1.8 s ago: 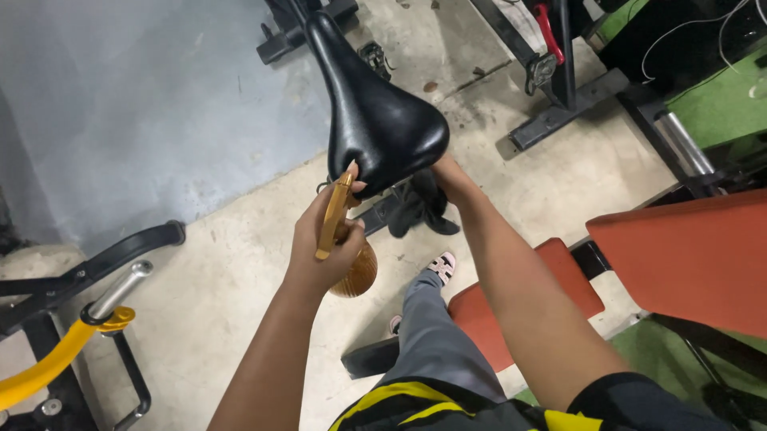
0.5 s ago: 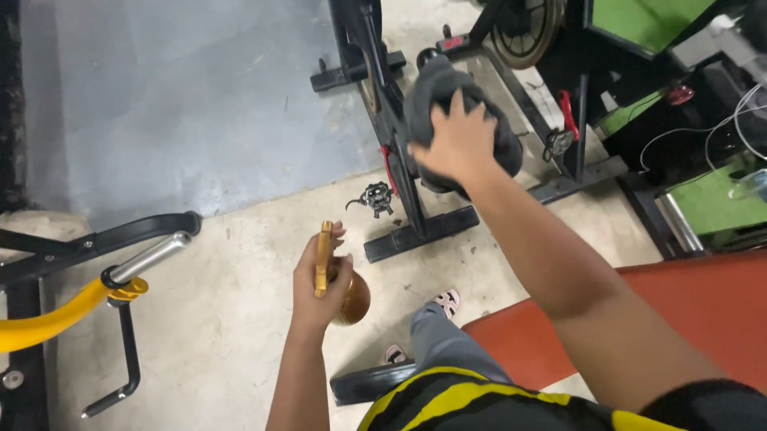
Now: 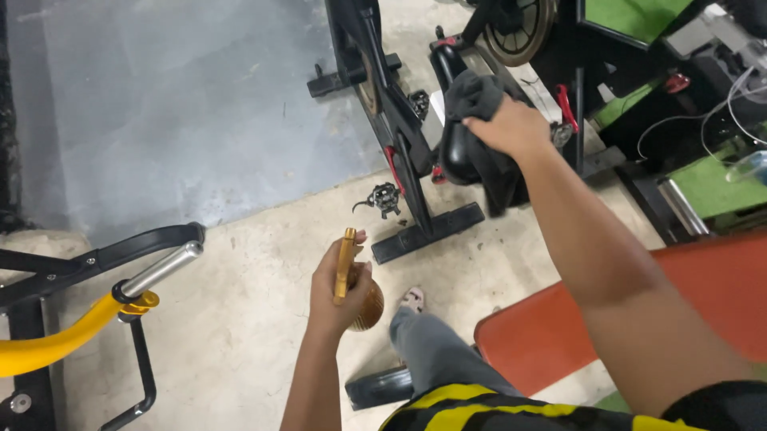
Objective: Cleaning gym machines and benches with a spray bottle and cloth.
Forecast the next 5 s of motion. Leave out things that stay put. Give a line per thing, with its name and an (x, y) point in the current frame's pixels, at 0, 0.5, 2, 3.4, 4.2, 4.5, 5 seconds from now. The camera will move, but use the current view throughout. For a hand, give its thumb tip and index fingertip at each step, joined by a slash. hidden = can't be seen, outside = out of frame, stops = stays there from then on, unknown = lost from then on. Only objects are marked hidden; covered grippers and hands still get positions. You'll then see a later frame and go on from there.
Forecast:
gold spray bottle: (355, 281) (342, 214) (328, 123) (334, 139) (309, 123) (320, 125) (318, 123)
dark grey cleaning cloth: (485, 132) (470, 109) (506, 140) (423, 117) (419, 123) (398, 182) (438, 159)
left hand: (368, 266)/(360, 238) (355, 204)/(353, 173) (342, 128)/(355, 103) (346, 146)/(361, 122) (322, 131)/(336, 111) (333, 131)/(348, 112) (330, 131)/(344, 110)
right hand: (468, 121)/(500, 102) (437, 69)/(462, 62) (457, 131)/(505, 111) (429, 131)/(443, 103) (420, 131)/(424, 118) (419, 184)/(429, 175) (472, 184)/(472, 162)

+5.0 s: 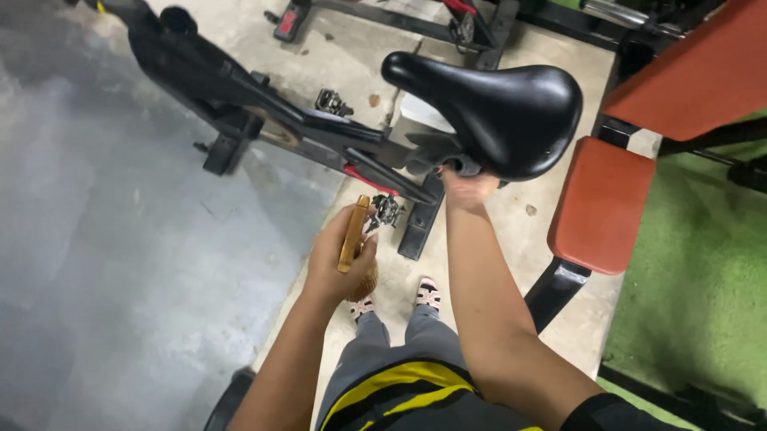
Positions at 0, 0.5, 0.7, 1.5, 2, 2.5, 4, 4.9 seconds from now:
gold spray bottle: (356, 244) (372, 229) (371, 226) (340, 215) (313, 222) (306, 218) (407, 196) (393, 207)
dark grey cleaning cloth: (441, 156) (434, 150) (424, 146) (423, 148) (401, 130) (401, 129) (464, 200) (429, 186)
left hand: (375, 241)/(368, 209) (390, 226)/(380, 192) (389, 219)/(378, 188) (357, 212)/(342, 182) (328, 211)/(314, 183) (322, 212)/(310, 186) (418, 193)/(416, 177) (405, 205)/(398, 187)
right hand: (495, 153)/(476, 133) (480, 138)/(454, 122) (453, 130)/(428, 119) (447, 131)/(431, 119) (408, 144)/(416, 113) (395, 149)/(392, 126) (482, 189)/(468, 185) (431, 138)/(443, 126)

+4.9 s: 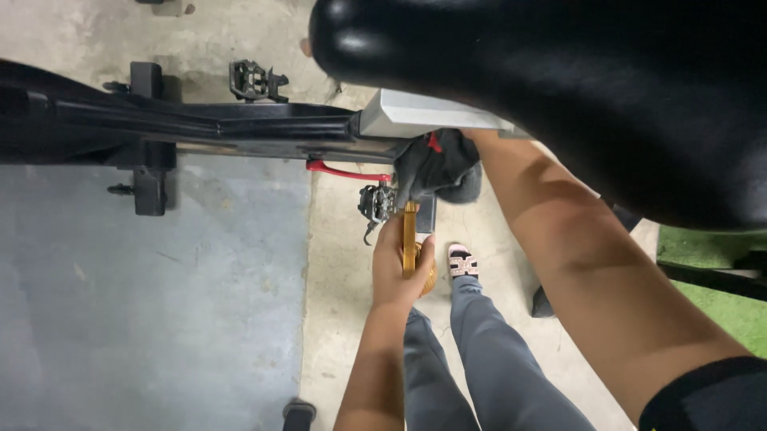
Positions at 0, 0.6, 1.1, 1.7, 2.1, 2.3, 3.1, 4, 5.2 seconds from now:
gold spray bottle: (413, 247) (401, 257) (405, 257) (407, 259) (407, 255) (402, 253) (383, 263) (170, 295) (168, 208)
dark grey cleaning cloth: (439, 168) (429, 179) (429, 166) (464, 165) (433, 158) (443, 164) (417, 184) (329, 133) (309, 130)
left hand: (430, 238)/(410, 210) (417, 244)/(390, 219) (419, 242)/(397, 216) (420, 244)/(392, 219) (420, 243)/(392, 220) (414, 239)/(388, 216) (396, 250)/(371, 225) (185, 280)/(159, 251) (185, 191)/(163, 161)
right hand: (421, 97)/(430, 72) (436, 165)/(447, 136) (437, 116)/(440, 106) (494, 132)/(471, 128) (433, 109)/(439, 91) (451, 63)/(438, 65) (435, 146)/(416, 144) (329, 169)/(288, 128) (305, 159)/(292, 115)

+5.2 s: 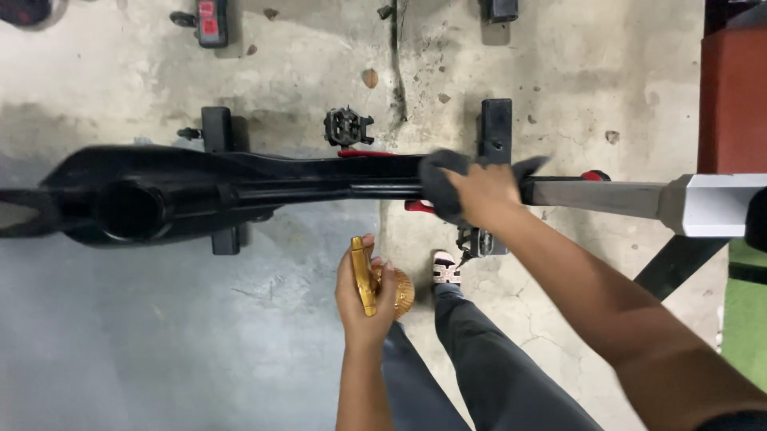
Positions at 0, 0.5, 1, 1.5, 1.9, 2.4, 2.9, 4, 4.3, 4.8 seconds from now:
gold spray bottle: (375, 283) (320, 262) (330, 252) (401, 222) (414, 229) (402, 238) (393, 248) (283, 240) (283, 234) (295, 201)
dark grey cleaning cloth: (461, 183) (370, 172) (463, 176) (468, 235) (522, 194) (481, 204) (526, 196) (371, 161) (376, 160) (438, 154)
left hand: (386, 264)/(364, 237) (334, 253)/(323, 224) (343, 249)/(345, 210) (410, 226)/(421, 185) (420, 234)/(437, 196) (410, 238)/(418, 200) (403, 245)/(410, 205) (298, 234)/(289, 192) (296, 228)/(289, 186) (308, 198)/(304, 156)
right hand: (458, 212)/(441, 169) (356, 197)/(350, 174) (466, 199)/(443, 168) (473, 238)/(481, 226) (548, 194)/(536, 170) (486, 192)/(476, 173) (527, 191)/(526, 174) (363, 195)/(364, 170) (356, 194)/(373, 174) (398, 166)/(419, 167)

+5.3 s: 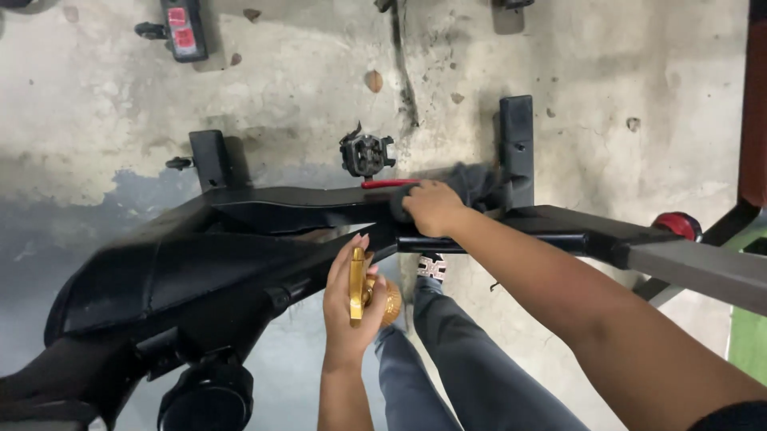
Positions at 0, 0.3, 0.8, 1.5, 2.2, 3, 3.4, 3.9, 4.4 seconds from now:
gold spray bottle: (369, 290) (371, 292) (373, 290) (371, 295) (371, 296) (368, 282) (348, 310) (309, 374) (304, 364)
dark grey cleaning cloth: (453, 192) (350, 201) (450, 196) (348, 211) (495, 192) (483, 203) (456, 196) (188, 254) (362, 236)
left hand: (378, 280)/(365, 242) (379, 278)/(360, 238) (379, 274)/(361, 240) (376, 275)/(354, 237) (375, 276)/(358, 243) (373, 262)/(356, 232) (354, 290)/(335, 260) (319, 354)/(296, 327) (310, 340)/(279, 310)
right hand: (417, 217)/(413, 208) (360, 234)/(341, 214) (483, 205)/(466, 191) (373, 229)/(353, 203) (505, 215)/(505, 208) (497, 232)/(511, 203) (446, 227)/(457, 210) (220, 275)/(184, 244) (370, 247)/(349, 207)

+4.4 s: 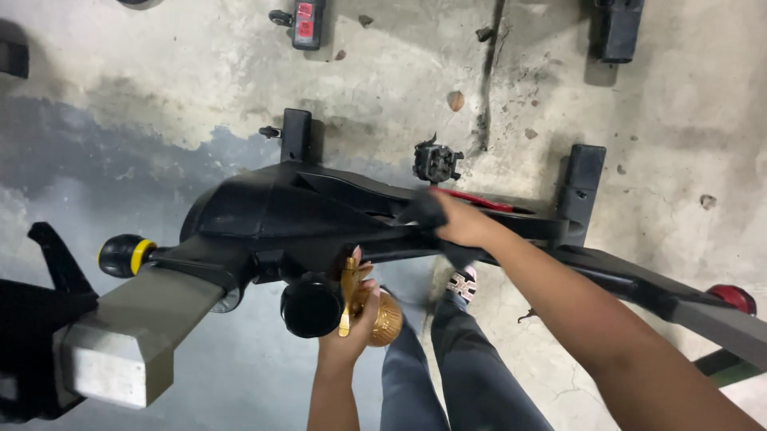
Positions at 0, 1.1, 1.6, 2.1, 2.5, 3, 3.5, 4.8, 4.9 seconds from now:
gold spray bottle: (367, 306) (427, 266) (405, 262) (397, 320) (330, 333) (296, 327) (310, 330) outside outside
dark grey cleaning cloth: (431, 221) (442, 203) (386, 186) (196, 210) (341, 203) (317, 224) (251, 210) (329, 293) (317, 223)
left hand: (377, 288)/(358, 254) (406, 246)/(383, 238) (389, 240)/(363, 235) (392, 307)/(360, 289) (333, 314)/(276, 306) (321, 306)/(255, 293) (332, 309)/(273, 286) (283, 430)/(241, 378) outside/(232, 383)
right hand: (436, 233)/(427, 193) (454, 212)/(446, 203) (400, 206)/(389, 196) (229, 233)/(196, 210) (360, 229)/(340, 213) (345, 247)/(323, 237) (246, 208)/(226, 180) (308, 299)/(327, 258) (315, 254)/(347, 231)

